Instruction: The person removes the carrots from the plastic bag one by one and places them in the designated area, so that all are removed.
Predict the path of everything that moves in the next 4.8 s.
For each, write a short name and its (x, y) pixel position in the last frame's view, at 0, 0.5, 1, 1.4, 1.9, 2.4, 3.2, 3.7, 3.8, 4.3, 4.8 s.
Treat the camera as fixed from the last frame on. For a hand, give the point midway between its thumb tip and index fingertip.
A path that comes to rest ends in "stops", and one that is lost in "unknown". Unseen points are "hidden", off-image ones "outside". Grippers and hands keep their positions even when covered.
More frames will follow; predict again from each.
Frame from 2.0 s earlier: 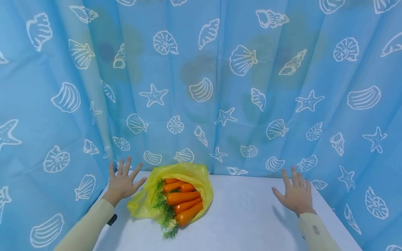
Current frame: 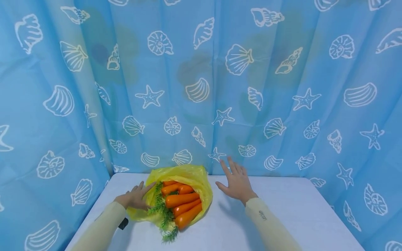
right hand: (221, 169) (213, 170) (205, 173) (204, 177) (201, 178) (199, 179) (195, 180) (190, 183) (189, 183) (184, 187) (180, 190)

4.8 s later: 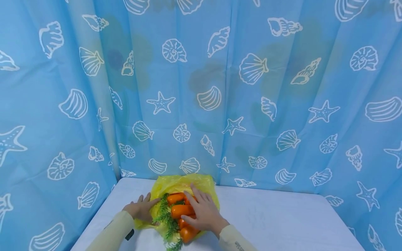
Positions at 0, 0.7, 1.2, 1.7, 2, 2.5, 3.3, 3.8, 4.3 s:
orange carrot with green leaves: (184, 211) (184, 211) (184, 211) (184, 211) (184, 211) (184, 211) (184, 211) (175, 210) (177, 199)
right hand: (187, 200) (184, 202) (183, 204) (181, 206) unknown

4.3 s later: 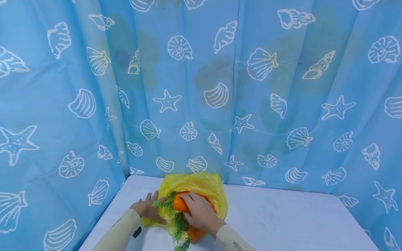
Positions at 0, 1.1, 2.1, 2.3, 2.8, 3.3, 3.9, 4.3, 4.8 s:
orange carrot with green leaves: (182, 203) (209, 187) (238, 182) (240, 183) (245, 183) (246, 187) (244, 195) (246, 200) (244, 202)
right hand: (185, 200) (208, 181) (238, 176) (240, 176) (246, 177) (248, 182) (246, 187) (247, 190) (245, 191)

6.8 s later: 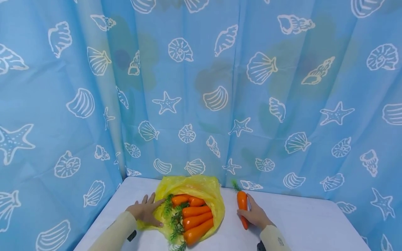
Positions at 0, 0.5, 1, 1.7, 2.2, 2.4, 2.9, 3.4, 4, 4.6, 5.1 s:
right hand: (244, 200) (244, 201) (246, 202) (256, 196) (263, 192) (264, 192) (259, 189) (246, 187) (231, 188) (218, 194) (207, 196)

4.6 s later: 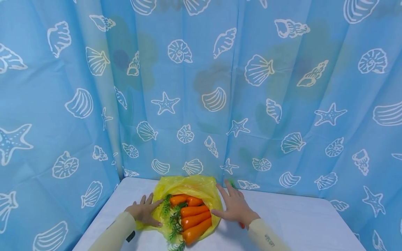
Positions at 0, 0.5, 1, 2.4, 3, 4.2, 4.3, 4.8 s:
right hand: (216, 194) (206, 195) (202, 201) (196, 213) (192, 219) (191, 227) (192, 228) (193, 231)

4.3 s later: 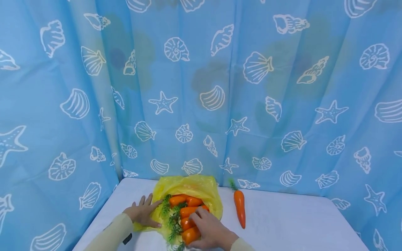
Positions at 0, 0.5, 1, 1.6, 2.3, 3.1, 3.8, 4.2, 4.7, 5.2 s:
thick orange carrot with green leaves: (191, 235) (190, 235) (189, 236) (187, 237) (187, 221) (191, 207) (200, 200) (201, 200) (202, 202) (206, 201)
right hand: (191, 228) (193, 232) (192, 234) (192, 235) (189, 219) (191, 200) (198, 192) (200, 193) (200, 193) (204, 194)

